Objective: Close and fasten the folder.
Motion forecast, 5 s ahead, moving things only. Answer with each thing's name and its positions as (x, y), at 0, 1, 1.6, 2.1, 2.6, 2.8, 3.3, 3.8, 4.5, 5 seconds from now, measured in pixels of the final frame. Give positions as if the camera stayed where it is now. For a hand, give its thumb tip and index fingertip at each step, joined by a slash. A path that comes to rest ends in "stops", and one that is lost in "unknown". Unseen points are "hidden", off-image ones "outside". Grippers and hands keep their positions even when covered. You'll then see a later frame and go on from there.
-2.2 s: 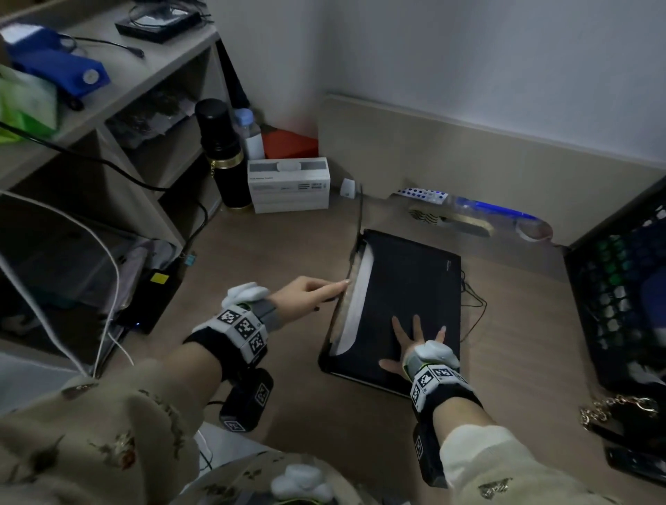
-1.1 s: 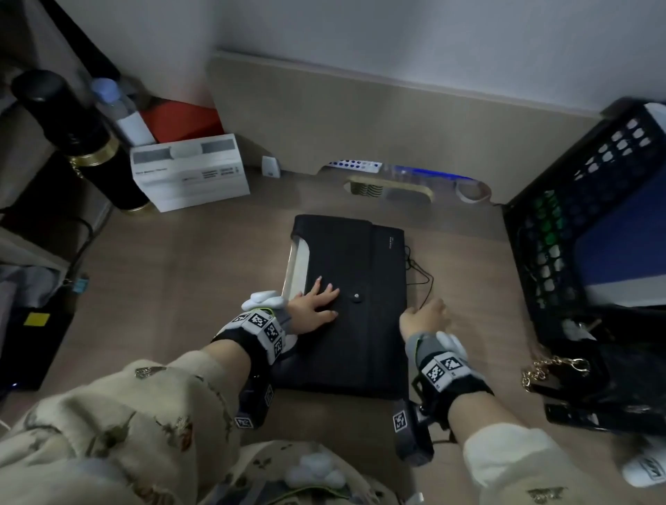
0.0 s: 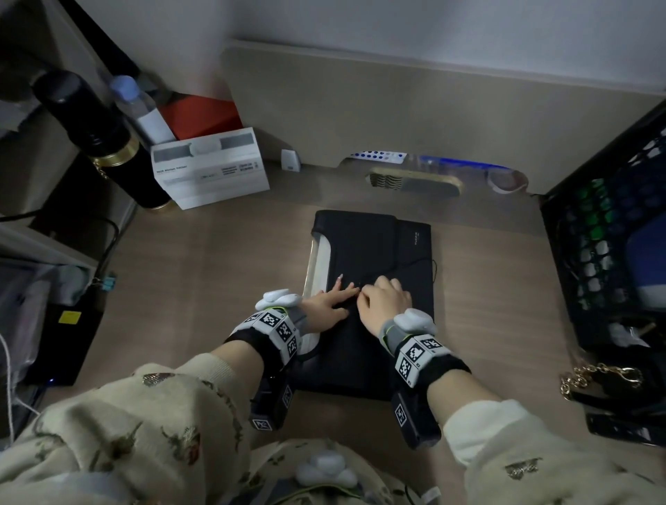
left hand: (344, 313)/(357, 288) (349, 295)/(358, 287) (348, 299)/(357, 293) (351, 302)/(359, 290) (352, 305)/(359, 291) (351, 305)/(359, 290) (352, 306)/(360, 290) (352, 308)/(361, 291) stops
right hand: (362, 290)/(364, 297) (355, 298)/(377, 314) (350, 306)/(365, 316) (351, 340)/(366, 344) (367, 318)/(382, 315) (376, 321)/(384, 321) (397, 328)/(396, 325) (407, 307)/(411, 312) (408, 283)/(410, 284) (419, 283)/(417, 286)

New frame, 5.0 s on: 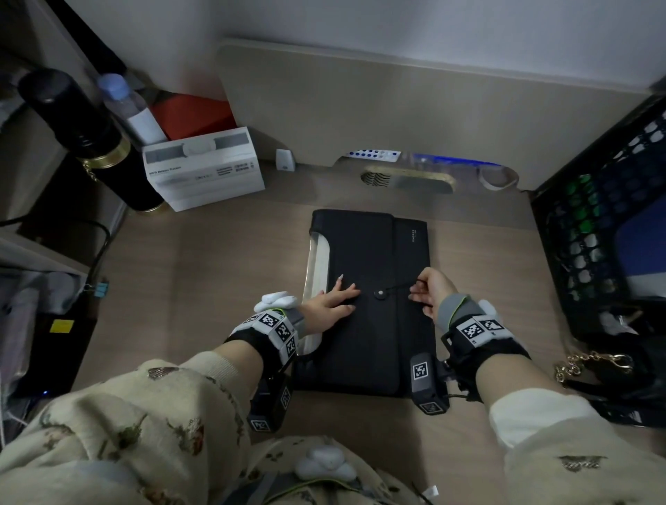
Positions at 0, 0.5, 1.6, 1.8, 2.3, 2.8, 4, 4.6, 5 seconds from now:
right hand: (419, 280)/(418, 283) (422, 270)/(417, 273) (415, 287)/(422, 292) (414, 300)/(421, 311) (407, 266)/(403, 273) (356, 277)/(354, 286) (378, 268)/(377, 287) (393, 306)/(393, 319) (400, 271)/(396, 287)

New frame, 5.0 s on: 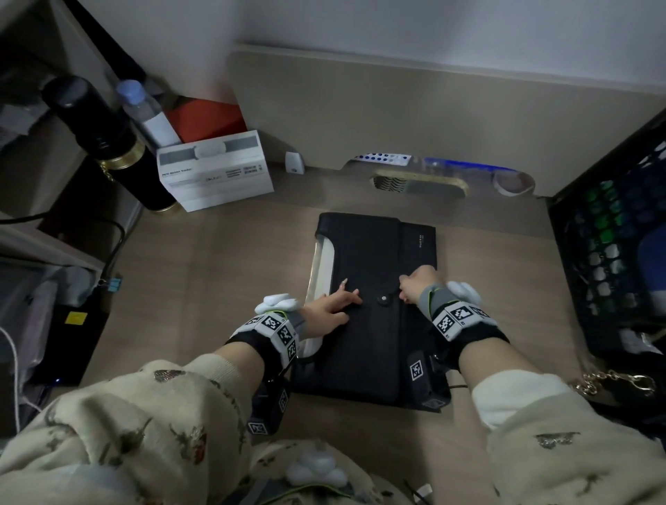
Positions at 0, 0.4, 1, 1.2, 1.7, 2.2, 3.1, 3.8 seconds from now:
right hand: (405, 277)/(400, 293) (373, 296)/(370, 305) (409, 305)/(409, 310) (406, 284)/(397, 294) (370, 289)/(366, 287) (396, 306)/(393, 305) (395, 281)/(401, 288) (430, 325)/(439, 329)

